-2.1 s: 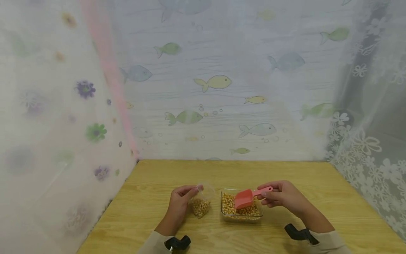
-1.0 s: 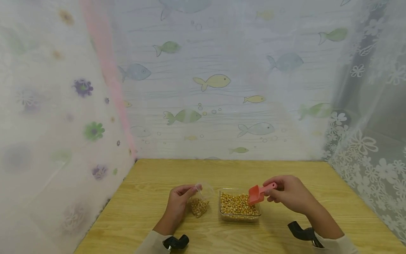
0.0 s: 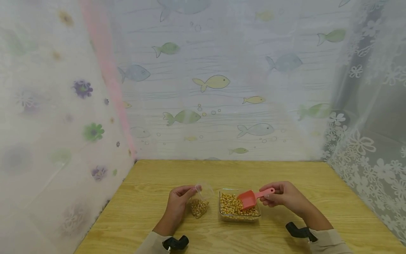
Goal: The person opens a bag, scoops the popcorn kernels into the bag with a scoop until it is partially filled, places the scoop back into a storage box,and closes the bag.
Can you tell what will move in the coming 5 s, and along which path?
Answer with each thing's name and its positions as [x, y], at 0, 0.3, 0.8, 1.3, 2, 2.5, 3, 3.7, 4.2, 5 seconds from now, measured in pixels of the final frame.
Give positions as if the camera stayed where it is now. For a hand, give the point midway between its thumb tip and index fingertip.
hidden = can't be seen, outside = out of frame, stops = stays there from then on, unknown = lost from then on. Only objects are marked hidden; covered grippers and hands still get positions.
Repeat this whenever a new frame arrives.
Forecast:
pink plastic scoop: [252, 198] [249, 200] [246, 201] [246, 201] [251, 197] [248, 190] [238, 182] [224, 182] [217, 183] [214, 183]
right hand: [261, 192] [259, 194] [254, 195] [255, 195] [261, 191] [260, 186] [251, 179] [236, 177] [226, 177] [222, 180]

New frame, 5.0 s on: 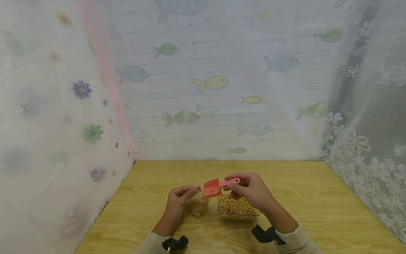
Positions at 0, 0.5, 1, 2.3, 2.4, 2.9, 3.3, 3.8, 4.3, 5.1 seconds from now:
pink plastic scoop: [216, 186] [214, 186] [216, 184] [237, 193] [237, 195] [241, 197] [250, 194] [250, 194] [248, 196] [244, 200]
right hand: [224, 182] [220, 185] [224, 182] [248, 188] [248, 189] [251, 190] [260, 188] [259, 188] [257, 190] [253, 194]

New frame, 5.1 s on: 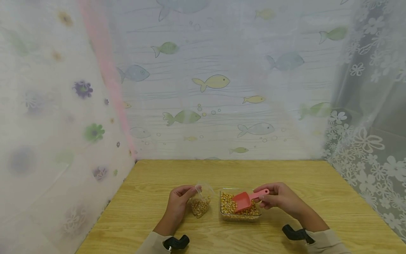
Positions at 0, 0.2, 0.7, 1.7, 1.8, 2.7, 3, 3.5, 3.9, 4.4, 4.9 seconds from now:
pink plastic scoop: [247, 200] [246, 200] [243, 199] [245, 199] [245, 199] [246, 190] [243, 186] [229, 184] [221, 183] [219, 183] [217, 183]
right hand: [255, 193] [254, 194] [252, 194] [253, 194] [254, 193] [258, 187] [255, 183] [241, 178] [232, 177] [229, 176] [224, 178]

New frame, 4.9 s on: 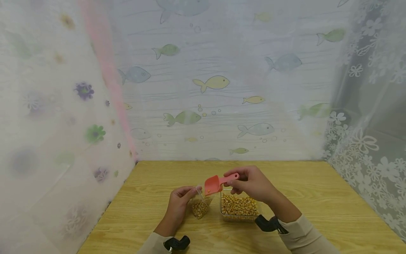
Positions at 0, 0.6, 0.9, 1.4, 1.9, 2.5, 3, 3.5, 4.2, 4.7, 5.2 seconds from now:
pink plastic scoop: [218, 183] [219, 182] [227, 184] [242, 191] [253, 191] [250, 195] [245, 196] [244, 198] [245, 202] stops
right hand: [224, 179] [229, 178] [238, 180] [253, 186] [263, 186] [259, 189] [255, 191] [253, 194] [253, 196] stops

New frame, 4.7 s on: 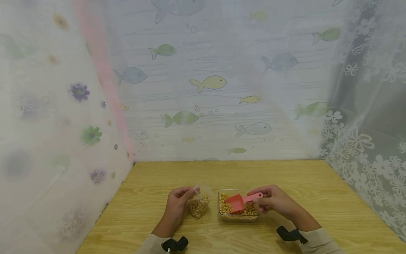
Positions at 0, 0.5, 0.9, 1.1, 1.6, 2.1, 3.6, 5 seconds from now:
pink plastic scoop: [240, 202] [241, 202] [240, 202] [239, 201] [240, 200] [241, 197] [225, 184] [215, 183]
right hand: [249, 196] [249, 197] [248, 196] [247, 196] [248, 195] [251, 193] [236, 180] [223, 176]

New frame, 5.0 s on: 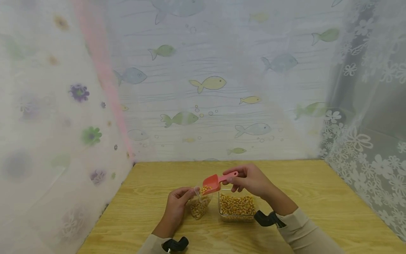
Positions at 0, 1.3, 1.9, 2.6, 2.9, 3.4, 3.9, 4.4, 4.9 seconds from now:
pink plastic scoop: [216, 183] [220, 180] [239, 189] [249, 194] [253, 195] [255, 199] [251, 200] [247, 200] [244, 198]
right hand: [224, 176] [229, 175] [248, 184] [257, 186] [260, 186] [261, 190] [258, 192] [255, 193] [253, 192]

